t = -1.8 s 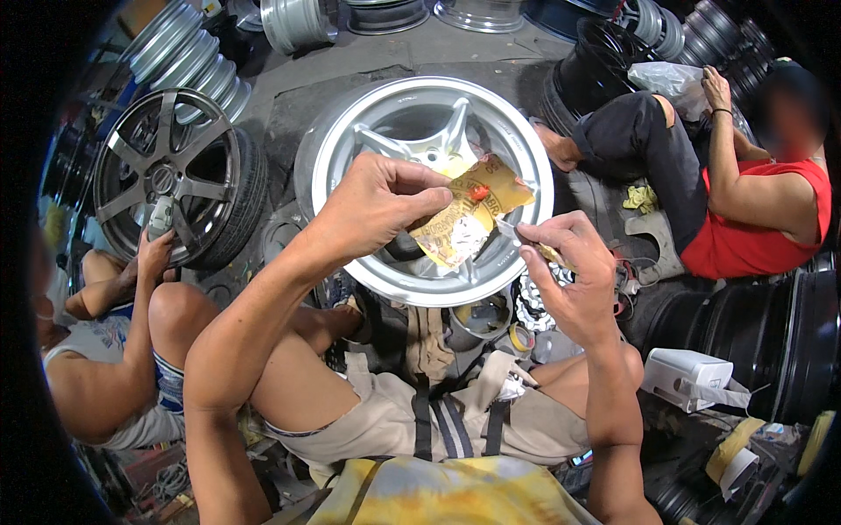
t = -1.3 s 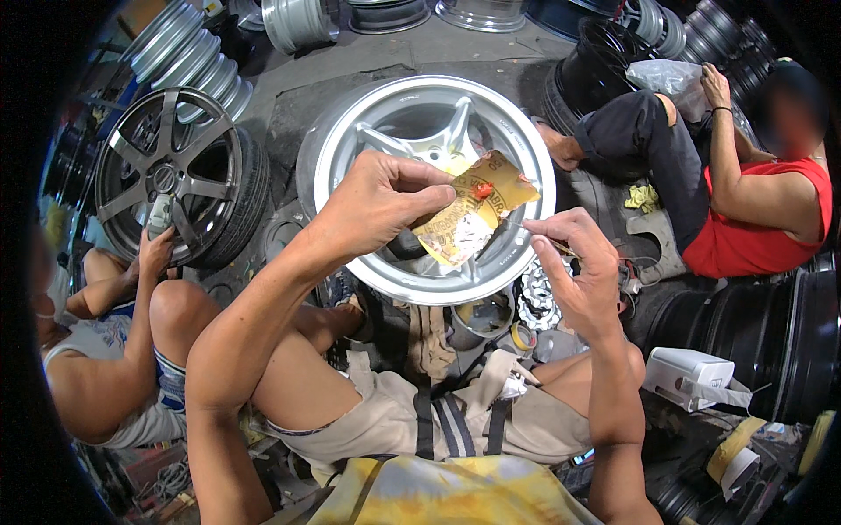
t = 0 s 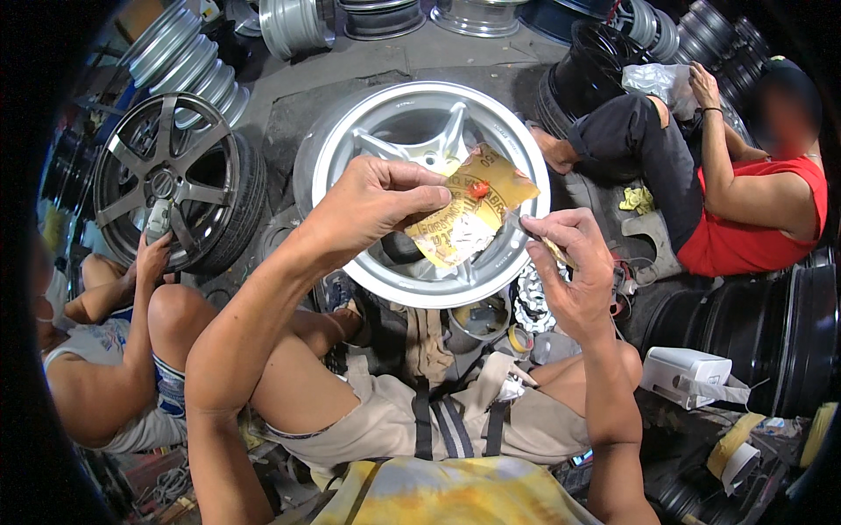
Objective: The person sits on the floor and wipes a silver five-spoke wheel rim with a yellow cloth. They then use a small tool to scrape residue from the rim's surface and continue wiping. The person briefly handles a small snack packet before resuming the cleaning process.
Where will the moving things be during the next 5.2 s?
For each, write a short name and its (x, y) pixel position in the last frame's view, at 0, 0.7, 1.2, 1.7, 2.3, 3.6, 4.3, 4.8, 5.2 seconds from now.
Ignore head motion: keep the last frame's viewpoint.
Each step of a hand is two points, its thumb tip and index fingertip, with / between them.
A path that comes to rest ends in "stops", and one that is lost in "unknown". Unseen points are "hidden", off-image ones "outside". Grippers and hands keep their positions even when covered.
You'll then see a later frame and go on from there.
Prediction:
small metal scraper blade: (540, 236) (538, 229) (516, 235) (506, 233) (522, 234) (528, 235) (531, 232) (524, 235) (530, 231)
left hand: (443, 196)/(446, 194) (440, 189)/(443, 188) (445, 202)/(447, 203) (453, 210)/(452, 209) (446, 200)/(445, 200) (447, 200)/(448, 199) (443, 185)/(447, 188) stops
right hand: (534, 246)/(532, 222) (543, 234)/(536, 224) (523, 249)/(524, 223) (513, 251)/(512, 224) (529, 250)/(529, 228) (533, 244)/(529, 228) (537, 250)/(536, 227) (529, 251)/(531, 224) (529, 246)/(527, 222)

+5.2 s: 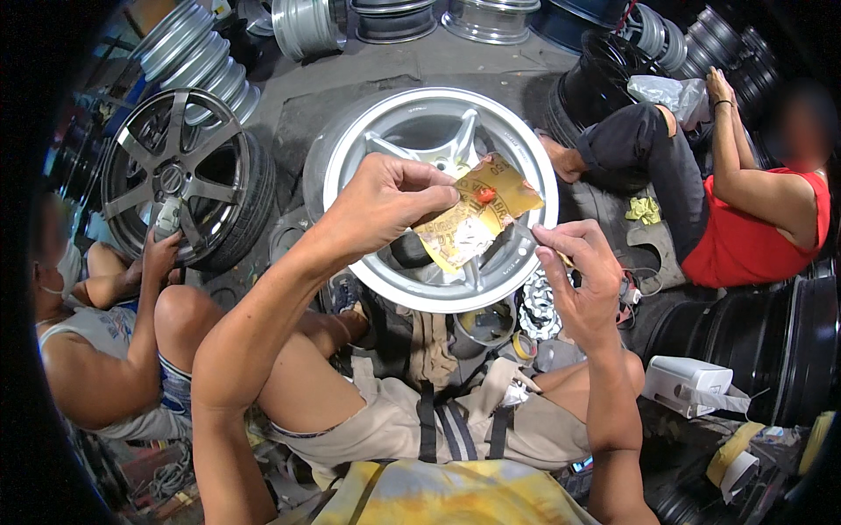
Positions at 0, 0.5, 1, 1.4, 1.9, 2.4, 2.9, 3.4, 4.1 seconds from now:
yellow-brown paper piece with white and red paste: (476, 211) (480, 216) (480, 211) (474, 212) (477, 216) (478, 214) (477, 210) (394, 94) (379, 138)
small metal scraper blade: (540, 239) (530, 238) (540, 242) (536, 242) (540, 242) (528, 245) (536, 244) (545, 241) (476, 193)
left hand: (457, 197)/(459, 198) (459, 201)/(464, 202) (456, 197)/(462, 198) (454, 198)/(458, 197) (458, 199)/(463, 202) (457, 200)/(460, 199) (456, 197)/(461, 197) (369, 93)/(379, 100) (365, 139)/(369, 138)
right hand: (539, 253)/(538, 230) (539, 252)/(534, 235) (535, 257)/(537, 230) (538, 256)/(536, 233) (539, 251)/(536, 230) (540, 256)/(535, 239) (542, 255)/(541, 234) (554, 252)/(547, 242) (480, 205)/(479, 187)

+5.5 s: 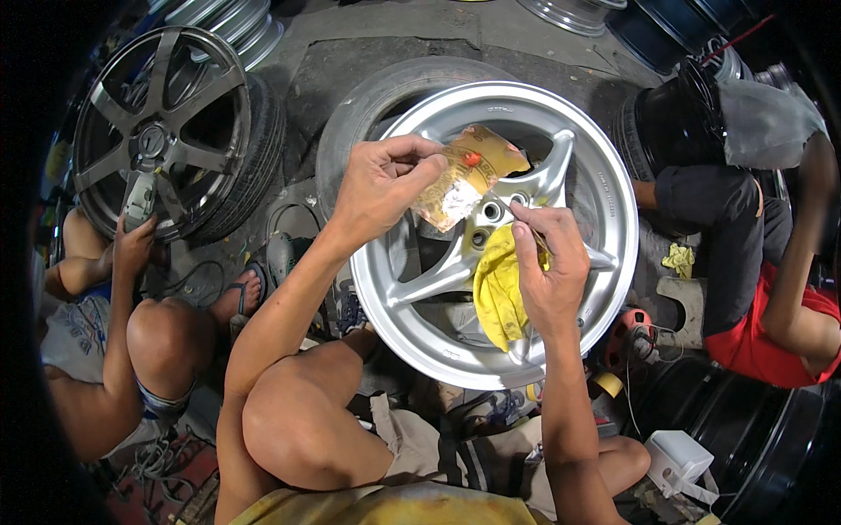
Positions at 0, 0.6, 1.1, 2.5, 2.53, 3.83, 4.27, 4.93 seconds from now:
yellow-brown paper piece with white and red paste: (464, 176) (463, 170) (463, 170) (463, 176) (463, 176) (458, 152) (620, 135) (553, 360)
small metal scraper blade: (522, 218) (541, 210) (535, 206) (530, 209) (530, 209) (584, 277) (610, 364) (620, 380)
left hand: (442, 163)/(444, 158) (436, 161)/(440, 154) (436, 160)/(440, 154) (437, 164)/(440, 159) (437, 165)/(440, 160) (433, 141)/(439, 142) (590, 106)/(584, 97) (542, 346)/(529, 349)
right hand: (522, 228)/(522, 210) (539, 220)/(548, 202) (537, 219)/(545, 201) (531, 221)/(540, 205) (531, 222)/(540, 206) (583, 291)/(588, 274) (609, 374)/(607, 366) (604, 378)/(593, 371)

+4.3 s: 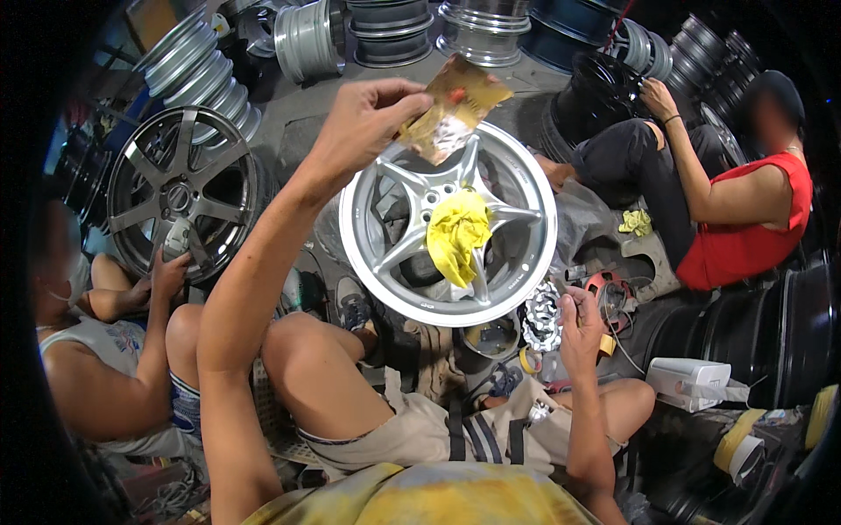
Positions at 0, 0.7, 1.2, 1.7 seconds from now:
yellow-brown paper piece with white and red paste: (452, 109) (487, 267) (494, 298) (509, 311)
small metal scraper blade: (565, 293) (575, 298) (577, 308) (592, 303)
left hand: (426, 102)/(433, 101) (471, 253)/(467, 263) (484, 283)/(484, 290) (493, 299)/(496, 299)
right hand: (567, 299)/(564, 296) (558, 298)/(549, 298) (550, 309)/(540, 306) (566, 307)/(560, 310)

